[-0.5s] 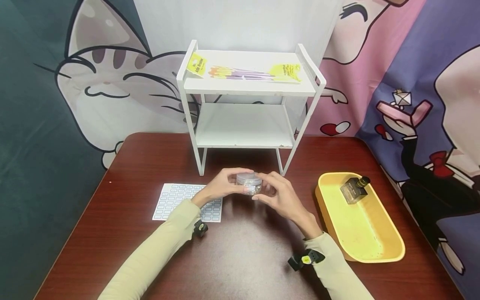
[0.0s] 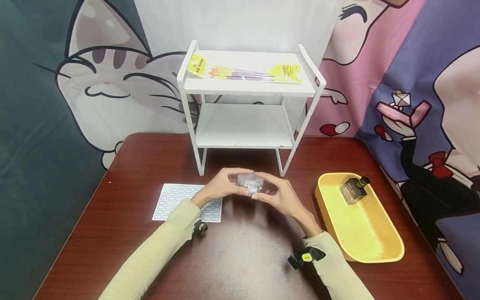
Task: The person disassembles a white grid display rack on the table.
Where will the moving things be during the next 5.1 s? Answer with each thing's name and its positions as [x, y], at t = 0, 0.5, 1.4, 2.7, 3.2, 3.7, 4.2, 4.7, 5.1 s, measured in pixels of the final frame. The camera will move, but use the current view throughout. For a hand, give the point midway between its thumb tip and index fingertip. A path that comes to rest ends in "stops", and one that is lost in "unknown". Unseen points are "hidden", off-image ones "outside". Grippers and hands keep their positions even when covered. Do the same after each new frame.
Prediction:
clear round plastic container: [251, 183] [252, 182] [254, 182] [254, 172] [253, 166] [251, 160] [253, 148] [254, 139] [245, 135]
left hand: [251, 183] [251, 181] [243, 172] [185, 130] [186, 129] [190, 130] [188, 129] stops
right hand: [253, 186] [253, 185] [254, 184] [256, 174] [255, 169] [254, 161] [255, 149] [254, 139] [246, 135]

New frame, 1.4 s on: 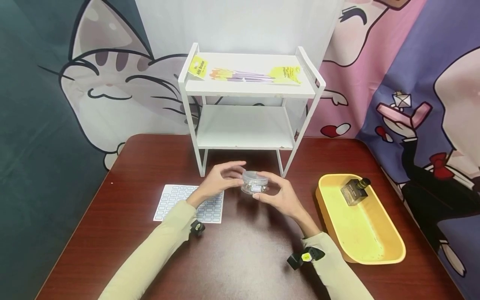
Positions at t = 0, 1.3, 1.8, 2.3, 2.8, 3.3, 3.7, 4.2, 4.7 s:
clear round plastic container: [254, 182] [254, 172] [253, 167] [251, 161] [254, 149] [255, 140] [246, 136] [235, 132] [226, 131]
left hand: [243, 173] [186, 131] [187, 130] [191, 131] [189, 130] stops
right hand: [255, 185] [256, 175] [255, 169] [254, 161] [255, 150] [254, 140] [246, 136] [235, 133] [226, 132]

